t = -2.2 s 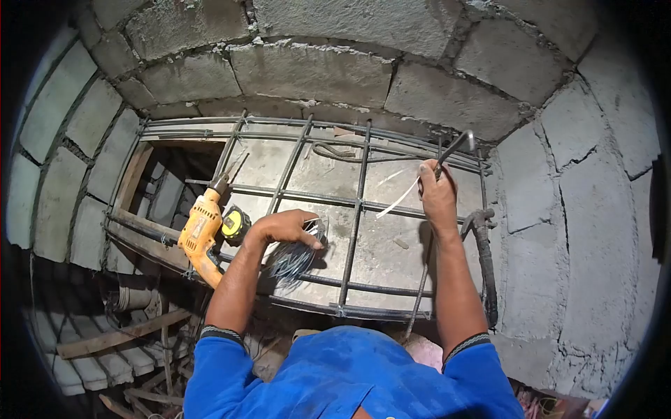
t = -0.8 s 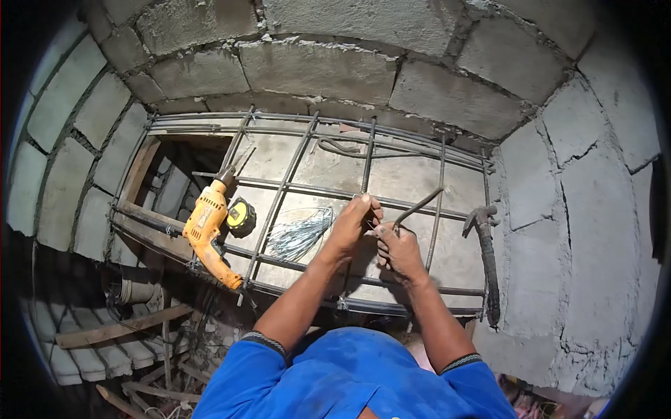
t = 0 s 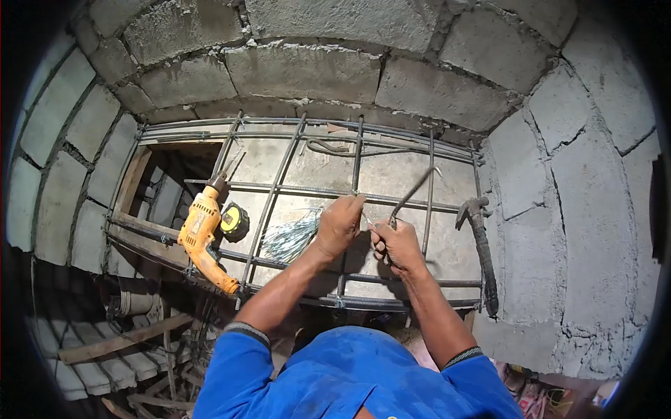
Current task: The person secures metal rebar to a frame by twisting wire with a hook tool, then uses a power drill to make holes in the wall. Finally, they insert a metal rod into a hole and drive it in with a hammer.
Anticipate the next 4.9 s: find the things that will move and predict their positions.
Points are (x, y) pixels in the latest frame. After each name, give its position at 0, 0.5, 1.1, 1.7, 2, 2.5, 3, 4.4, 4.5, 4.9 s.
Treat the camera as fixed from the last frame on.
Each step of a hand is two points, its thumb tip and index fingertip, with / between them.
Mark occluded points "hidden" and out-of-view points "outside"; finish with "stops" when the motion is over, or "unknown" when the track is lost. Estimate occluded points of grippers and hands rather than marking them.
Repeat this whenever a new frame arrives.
bent metal hook tool: (399, 207) (389, 183) (431, 214) (435, 193) (427, 185) (401, 150) (386, 146) (386, 158) (382, 151) (387, 151)
short piece of tie wire: (366, 215) (357, 185) hidden hidden hidden hidden (363, 128) stops
left hand: (360, 207)/(363, 200) (354, 160)/(357, 162) (346, 118)/(345, 116) (358, 120)/(358, 123) (353, 119)/(356, 119) (353, 114)/(358, 117) (355, 115)/(358, 114) (367, 120)/(363, 126) (368, 121)/(363, 127) (366, 126)/(353, 121)
right hand: (376, 223)/(371, 231) (381, 196)/(377, 205) (433, 227)/(430, 237) (432, 197)/(426, 209) (424, 188)/(419, 199) (403, 156)/(408, 146) (388, 151)/(385, 148) (385, 173)/(392, 177) (393, 171)/(398, 173) (399, 155)/(405, 152)

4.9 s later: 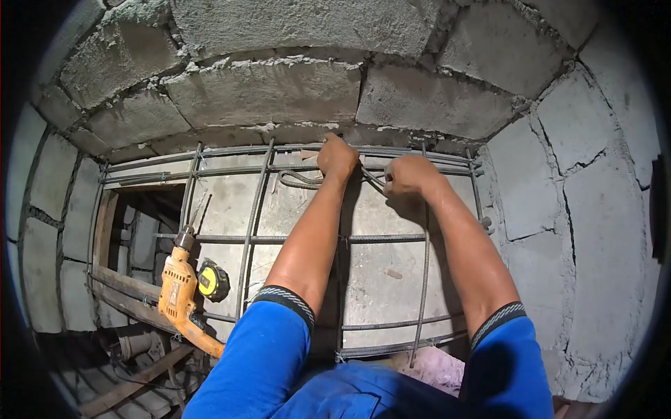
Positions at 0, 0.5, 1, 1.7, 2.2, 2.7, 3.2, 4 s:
bent metal hook tool: (375, 181) (369, 178) (373, 168) (379, 173) (372, 180) (372, 178) (374, 175) (380, 169)
left hand: (347, 150)/(330, 143) (338, 124)/(344, 135) (332, 125)/(341, 140) (332, 126)/(342, 139) (340, 138)/(340, 143) (340, 147)/(331, 142) (342, 159)/(332, 143) (341, 159)/(331, 141)
right hand: (391, 185)/(396, 180) (388, 190)/(387, 183) (398, 173)/(396, 175) (387, 180)/(393, 183) (380, 189)/(383, 194) (379, 185)/(383, 189) (382, 180)/(377, 192) (390, 169)/(386, 184)

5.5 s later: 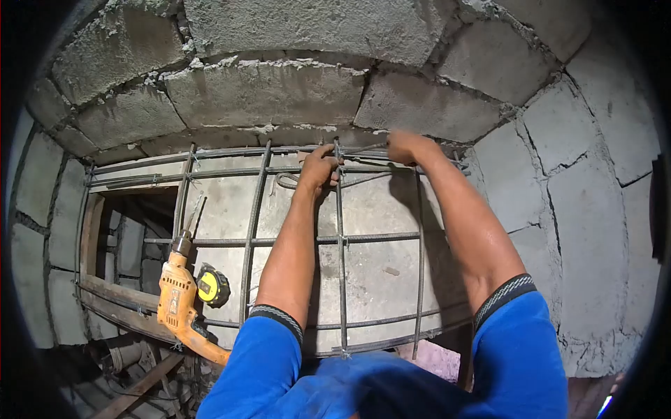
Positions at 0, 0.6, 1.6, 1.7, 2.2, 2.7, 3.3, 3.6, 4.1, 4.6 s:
bent metal hook tool: (380, 156) (376, 153) (378, 153) (378, 153) (376, 150) (377, 151) (380, 154) (380, 159) (379, 160) (373, 171)
right hand: (397, 155)/(395, 152) (395, 143)/(393, 143) (400, 140)/(399, 139) (401, 143)/(400, 141) (397, 144)/(396, 138) (396, 146)/(397, 145) (399, 155)/(401, 147) (396, 165)/(400, 158) (387, 164)/(395, 160) (384, 177)/(391, 177)

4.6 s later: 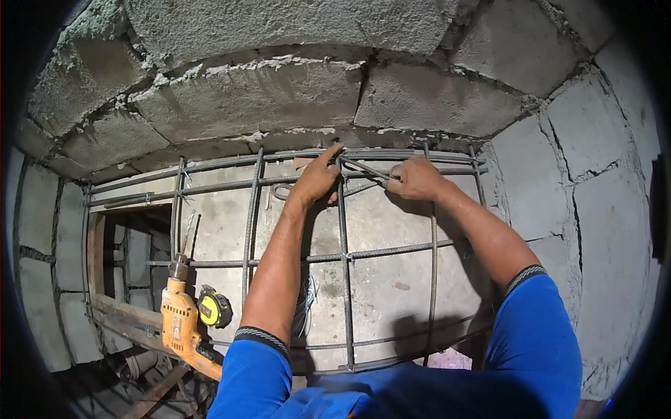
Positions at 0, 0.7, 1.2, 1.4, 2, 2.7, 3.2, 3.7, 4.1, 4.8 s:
bent metal hook tool: (380, 177) (369, 181) (350, 185) (354, 182) (375, 178) (369, 209) (352, 202) (392, 250) (371, 298) (371, 298)
straight rebar rod: (434, 246) (434, 246) (434, 246) (434, 246) (434, 246) (434, 246) (434, 246) (434, 246) (434, 246) (433, 273)
left hand: (337, 171)/(343, 149) (337, 170)/(341, 149) (336, 168)/(341, 147) (335, 169)/(339, 149) (316, 177)/(316, 163) outside (330, 348)/(323, 348) (330, 346)/(323, 349) (325, 343)/(319, 344) (325, 347)/(317, 342)
right hand: (392, 184)/(400, 183) (374, 190)/(387, 194) (346, 192)/(340, 208) (358, 189)/(354, 207) (380, 177)/(385, 190) (364, 179)/(362, 194) (350, 177)/(354, 187) (384, 273)/(390, 264) (402, 319)/(407, 303) (430, 320)/(436, 309)

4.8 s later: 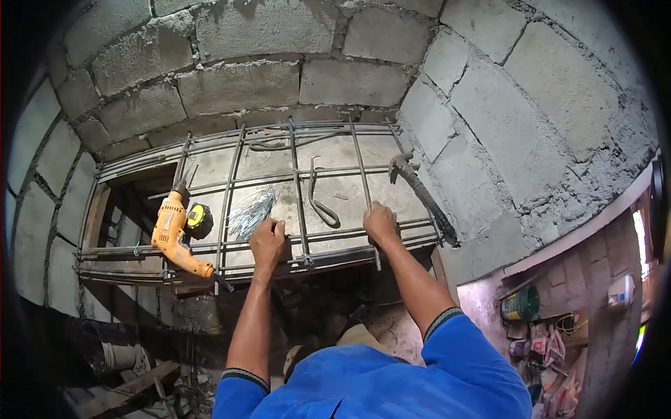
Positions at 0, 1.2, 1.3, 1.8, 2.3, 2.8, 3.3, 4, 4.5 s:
left hand: (281, 223)/(276, 226) (298, 234)/(296, 236) (311, 248)/(310, 249) (501, 401)/(502, 390) (378, 406)/(398, 392) (268, 289)/(265, 284) (514, 375)/(515, 359) (387, 203)/(368, 198) (369, 195)/(365, 202)
right hand: (367, 212)/(372, 208) (393, 205)/(392, 204) (401, 206)/(398, 208) (392, 218)/(394, 219) (390, 219)/(392, 219) (391, 218)/(393, 221) (451, 206)/(446, 214) (454, 206)/(453, 206) (437, 217)/(441, 208)

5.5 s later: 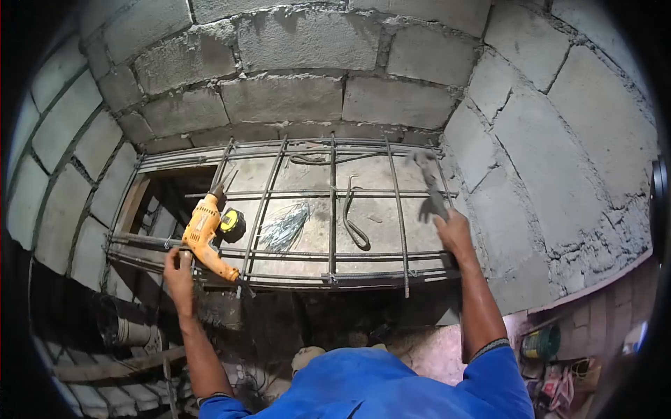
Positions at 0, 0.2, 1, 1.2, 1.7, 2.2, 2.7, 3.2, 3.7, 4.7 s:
claw hammer: (434, 193) (362, 181) (306, 203) stops
orange power drill: (202, 226) (202, 224) (197, 224) (185, 236) (349, 226) (400, 217) (426, 196) (436, 176) (407, 184) (405, 192)
straight rebar rod: (398, 209) (398, 209) (398, 209) (398, 209) (398, 209) (398, 209) (398, 209) (396, 203) (366, 193) (366, 193)
left hand: (189, 252)/(182, 247) (191, 229)/(171, 219) (205, 229)/(192, 218) (197, 239)/(186, 228) (387, 233)/(367, 219) (417, 208)/(418, 208) (435, 184)/(434, 186) (401, 204)/(392, 204) (406, 173)/(400, 184) (411, 165)/(401, 173)
right hand: (435, 218)/(440, 218) (368, 206)/(377, 206) (374, 230)/(376, 224) (383, 250)/(379, 241) (399, 283)/(401, 249) (415, 271)/(436, 231) (426, 237)/(438, 221) (439, 209)/(438, 202) (425, 211)/(428, 183) (428, 208)/(426, 183)

